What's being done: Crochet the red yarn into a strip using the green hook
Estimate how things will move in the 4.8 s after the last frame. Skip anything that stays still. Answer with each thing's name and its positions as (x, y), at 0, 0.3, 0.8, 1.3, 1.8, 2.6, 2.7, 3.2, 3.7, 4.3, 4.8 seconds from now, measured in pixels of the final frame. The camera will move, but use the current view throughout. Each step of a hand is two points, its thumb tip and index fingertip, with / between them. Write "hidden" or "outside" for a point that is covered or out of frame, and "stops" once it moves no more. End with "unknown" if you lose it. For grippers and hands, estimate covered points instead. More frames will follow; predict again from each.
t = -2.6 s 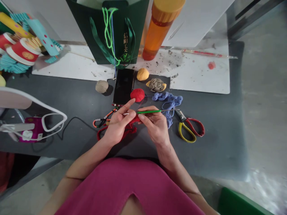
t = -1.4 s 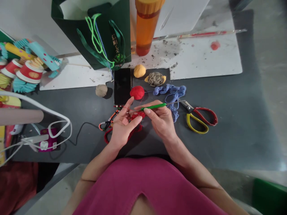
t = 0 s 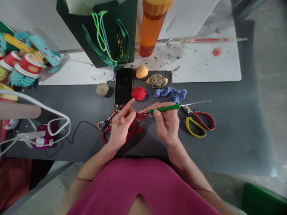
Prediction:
green-handled crochet hook: (165, 109) (164, 118) (164, 116) (166, 115) (165, 112) (173, 115) (172, 114) (168, 115) (167, 104) (159, 107) (167, 106)
left hand: (137, 112)/(134, 100) (139, 114)/(132, 98) (140, 116)/(133, 97) (141, 116)/(140, 101) (140, 116)/(135, 99) (144, 121)/(139, 99) (144, 121)/(139, 98) (141, 116)/(138, 100) (142, 121)/(142, 102) (143, 118)/(139, 99) (140, 116)/(138, 101)
right hand: (153, 111)/(148, 110) (150, 116)/(145, 115) (150, 116)/(146, 114) (152, 116)/(149, 114) (152, 112)/(149, 111) (158, 115)/(155, 113) (156, 115)/(154, 113) (155, 117)/(151, 114) (160, 108)/(154, 108) (151, 110)/(148, 109) (157, 110)/(153, 109)

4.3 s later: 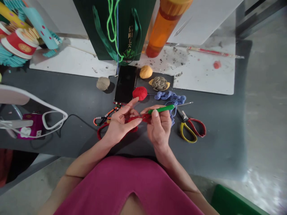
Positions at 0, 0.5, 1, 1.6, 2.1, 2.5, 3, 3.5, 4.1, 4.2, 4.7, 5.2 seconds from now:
green-handled crochet hook: (161, 109) (170, 109) (170, 124) (154, 129) (171, 113) (162, 116) (155, 124) (170, 113) (153, 114) (155, 112) (160, 109) (156, 109)
red crocheted strip: (141, 118) (142, 120) (140, 117) (136, 120) (140, 118) (140, 118) (140, 120) (140, 121) (134, 120) (139, 119) (146, 117) (144, 117)
left hand: (144, 119)/(141, 99) (141, 116)/(140, 100) (140, 115)/(136, 98) (140, 116)/(137, 96) (139, 114)/(139, 98) (139, 113)/(139, 100) (141, 116)/(140, 102) (140, 118)/(141, 104) (142, 117)/(138, 96) (142, 116)/(140, 97) (138, 117)/(142, 97) (143, 118)/(129, 89)
right hand: (153, 111)/(149, 110) (159, 112)/(155, 111) (154, 121)/(153, 118) (141, 121)/(140, 119) (160, 113)/(157, 111) (149, 116)/(147, 114) (143, 118)/(142, 118) (159, 113)/(155, 112) (143, 114)/(142, 113) (147, 113)/(145, 112) (158, 109)/(157, 111) (152, 110)/(150, 110)

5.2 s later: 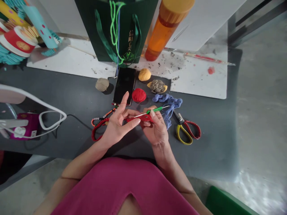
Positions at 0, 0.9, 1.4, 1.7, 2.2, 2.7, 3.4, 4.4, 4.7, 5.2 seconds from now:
green-handled crochet hook: (154, 110) (156, 112) (166, 120) (154, 124) (167, 119) (159, 119) (167, 120) (152, 114) (148, 113) (152, 119)
red crocheted strip: (143, 118) (142, 121) (139, 119) (134, 117) (139, 119) (141, 119) (139, 121) (139, 120) (135, 124) (134, 124)
left hand: (142, 120)/(128, 90) (140, 119)/(125, 92) (137, 114)/(125, 90) (137, 115)/(123, 90) (137, 115)/(129, 97) (139, 117)/(137, 97) (139, 120)/(135, 96) (138, 115)/(136, 93) (135, 116)/(131, 93) (131, 117)/(128, 89)
right hand: (150, 111)/(148, 111) (150, 113)/(148, 113) (153, 119)/(152, 117) (142, 119)/(138, 118) (154, 117)/(152, 114) (146, 117)/(144, 116) (155, 119)/(151, 117) (146, 113)/(144, 114) (141, 118)/(138, 115) (134, 123)/(131, 116)

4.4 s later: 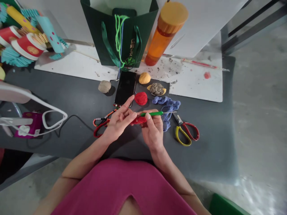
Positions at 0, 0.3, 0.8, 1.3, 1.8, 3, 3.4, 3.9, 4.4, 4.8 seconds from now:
green-handled crochet hook: (152, 114) (148, 114) (151, 118) (141, 114) (140, 115) (141, 113) (144, 117) (140, 113) stops
red crocheted strip: (139, 120) (135, 123) (134, 123) (129, 123) (129, 117) (132, 119) (134, 121) (128, 119) (130, 121) (128, 119)
left hand: (139, 115)/(137, 95) (136, 116)/(132, 94) (132, 115)/(129, 90) (126, 112)/(122, 92) (128, 110)/(122, 93) (125, 111)/(122, 96) (129, 115)/(127, 100) (127, 112)/(125, 101) stops
right hand: (146, 114)/(144, 114) (142, 118)/(139, 116) (135, 122)/(132, 116) (130, 123)/(131, 122) (131, 121)/(131, 125) (136, 121)/(134, 122) (138, 119)/(136, 120) (129, 121)/(130, 125) stops

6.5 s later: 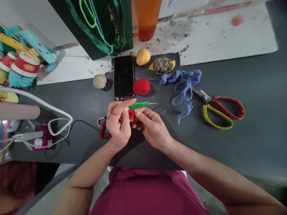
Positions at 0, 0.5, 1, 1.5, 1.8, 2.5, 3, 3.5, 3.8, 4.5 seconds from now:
green-handled crochet hook: (139, 105) (142, 105) (149, 109) (162, 105) (171, 101) (151, 92) (147, 93) (153, 92) (153, 91) (154, 99)
red crocheted strip: (132, 115) (135, 117) (136, 116) (150, 112) (148, 110) (140, 106) (130, 107) (141, 105) (140, 105) (139, 107)
left hand: (126, 107)/(136, 101) (125, 107)/(135, 102) (133, 105)/(120, 82) (146, 109)/(121, 72) (144, 110)/(118, 64) (137, 104)/(114, 73) (140, 107)/(113, 73) (136, 103)/(119, 77) (136, 104)/(117, 76) (134, 103)/(124, 79)
right hand: (133, 110)/(134, 117) (136, 108)/(135, 118) (137, 111)/(138, 107) (150, 104)/(149, 104) (152, 104)/(151, 100) (139, 95)/(141, 95) (135, 96)/(137, 97) (141, 94)/(142, 94) (138, 96)/(143, 94) (139, 99)/(143, 99)

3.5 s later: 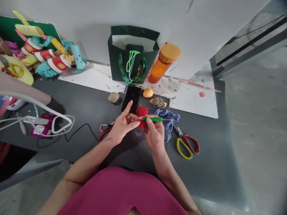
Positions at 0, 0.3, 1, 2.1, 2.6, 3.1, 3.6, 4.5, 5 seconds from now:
green-handled crochet hook: (152, 119) (153, 119) (153, 124) (151, 131) (159, 120) (156, 122) (153, 128) (163, 129) (167, 128)
red crocheted strip: (142, 125) (142, 125) (141, 126) (135, 129) (139, 128) stops
left hand: (141, 122)/(131, 100) (141, 123)/(131, 99) (140, 122)/(134, 103) (140, 121)/(141, 110) (140, 124)/(142, 111) (141, 123)/(140, 108) stops
right hand: (145, 118)/(145, 117) (144, 119)/(146, 118) (144, 121)/(146, 122) (143, 125)/(141, 125) (151, 119)/(149, 120) (146, 121)/(147, 121) (144, 124)/(144, 123) (152, 125)/(152, 124) (158, 126)/(157, 125)

